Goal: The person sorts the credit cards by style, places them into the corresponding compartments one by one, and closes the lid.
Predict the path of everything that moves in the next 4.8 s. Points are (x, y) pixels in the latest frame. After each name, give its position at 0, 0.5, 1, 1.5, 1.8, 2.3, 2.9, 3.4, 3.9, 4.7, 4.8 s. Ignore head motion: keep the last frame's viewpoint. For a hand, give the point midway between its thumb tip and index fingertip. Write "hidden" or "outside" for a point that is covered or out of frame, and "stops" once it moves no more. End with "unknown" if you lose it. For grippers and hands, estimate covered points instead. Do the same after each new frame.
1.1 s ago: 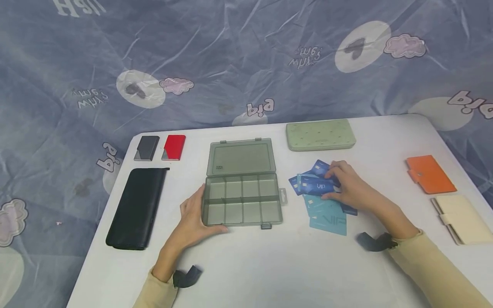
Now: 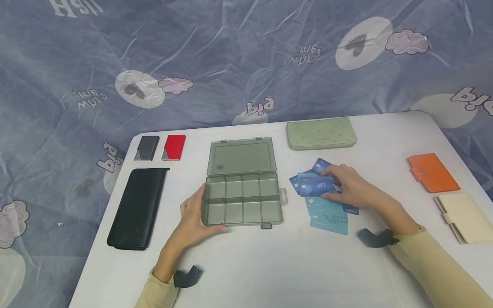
dark blue VIP card: (317, 186) (317, 183) (277, 180) (259, 183) (259, 183) (260, 187) stops
right hand: (328, 187) (325, 186) (285, 183) (266, 184) (267, 184) (269, 185) (311, 177) (338, 174) (339, 173) (336, 172) (335, 173)

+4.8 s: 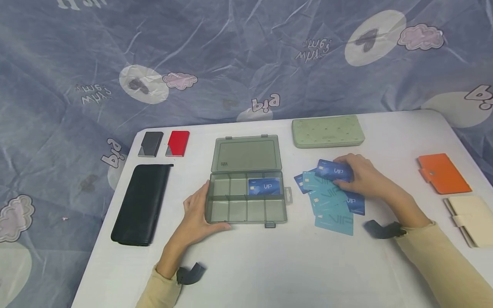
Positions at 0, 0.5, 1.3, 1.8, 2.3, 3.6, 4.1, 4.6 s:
dark blue VIP card: (335, 171) (298, 173) (263, 181) (263, 187) stops
right hand: (342, 172) (303, 176) (268, 182) (274, 182) (315, 182) (328, 186) (330, 199) (336, 199)

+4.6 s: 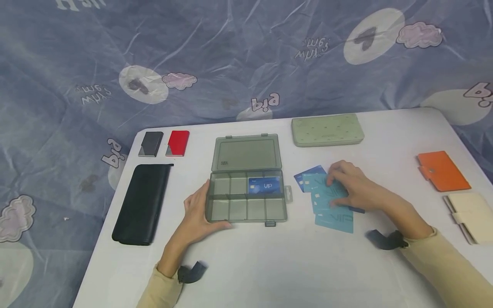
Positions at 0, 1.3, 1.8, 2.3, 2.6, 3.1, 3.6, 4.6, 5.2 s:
light teal VIP card: (328, 190) (333, 190) (333, 189) (299, 190) (272, 202) (263, 204) (264, 205) stops
right hand: (336, 197) (342, 193) (340, 191) (307, 193) (279, 204) (270, 205) (271, 206) (329, 182) (325, 185)

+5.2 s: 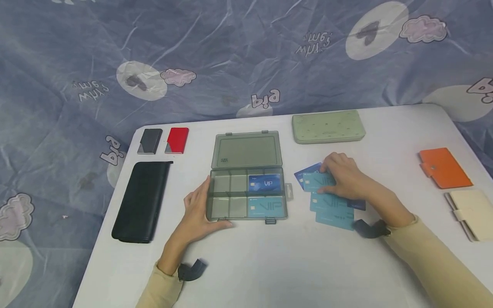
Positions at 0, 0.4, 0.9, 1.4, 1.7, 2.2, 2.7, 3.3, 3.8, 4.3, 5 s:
light teal VIP card: (320, 181) (320, 182) (322, 183) (323, 184) (322, 185) (322, 184) (315, 181) (266, 202) (262, 204) (265, 207) (265, 207)
right hand: (326, 182) (325, 184) (325, 185) (325, 184) (325, 184) (326, 186) (318, 184) (269, 203) (264, 205) (280, 204) (320, 178)

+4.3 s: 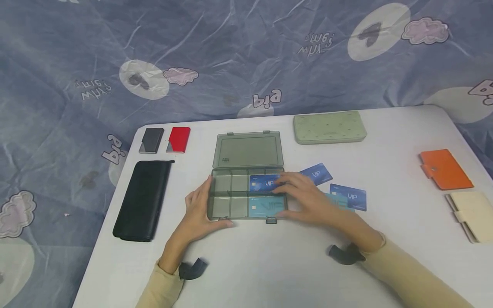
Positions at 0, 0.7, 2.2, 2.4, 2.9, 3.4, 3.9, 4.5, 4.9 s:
dark blue VIP card: (314, 175) (315, 178) (320, 178) (320, 178) (309, 171) (268, 176) (263, 178) (265, 183) (265, 183)
light teal VIP card: (336, 199) (336, 199) (336, 199) (336, 199) (336, 199) (336, 199) (336, 199) (328, 206) (331, 197)
light teal VIP card: (341, 219) (341, 219) (341, 219) (341, 219) (341, 219) (341, 219) (341, 219) (334, 226) (332, 210)
right hand: (281, 204) (321, 178) (322, 182) (321, 178) (312, 174) (271, 177) (266, 181) (325, 204) (335, 202)

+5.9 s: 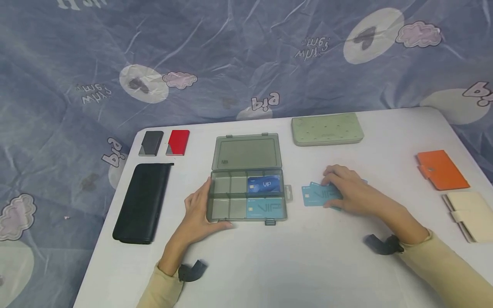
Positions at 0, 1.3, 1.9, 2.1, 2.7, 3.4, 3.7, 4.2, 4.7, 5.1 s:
light teal VIP card: (321, 196) (320, 193) (319, 191) (318, 189) (267, 200) (265, 208) stops
light teal VIP card: (320, 185) (320, 185) (320, 185) (320, 185) (320, 185) (320, 185) (323, 194) (325, 197) stops
right hand: (330, 197) (330, 194) (325, 192) (324, 191) (273, 202) (290, 202) (326, 194) (332, 195) (329, 197) (327, 199)

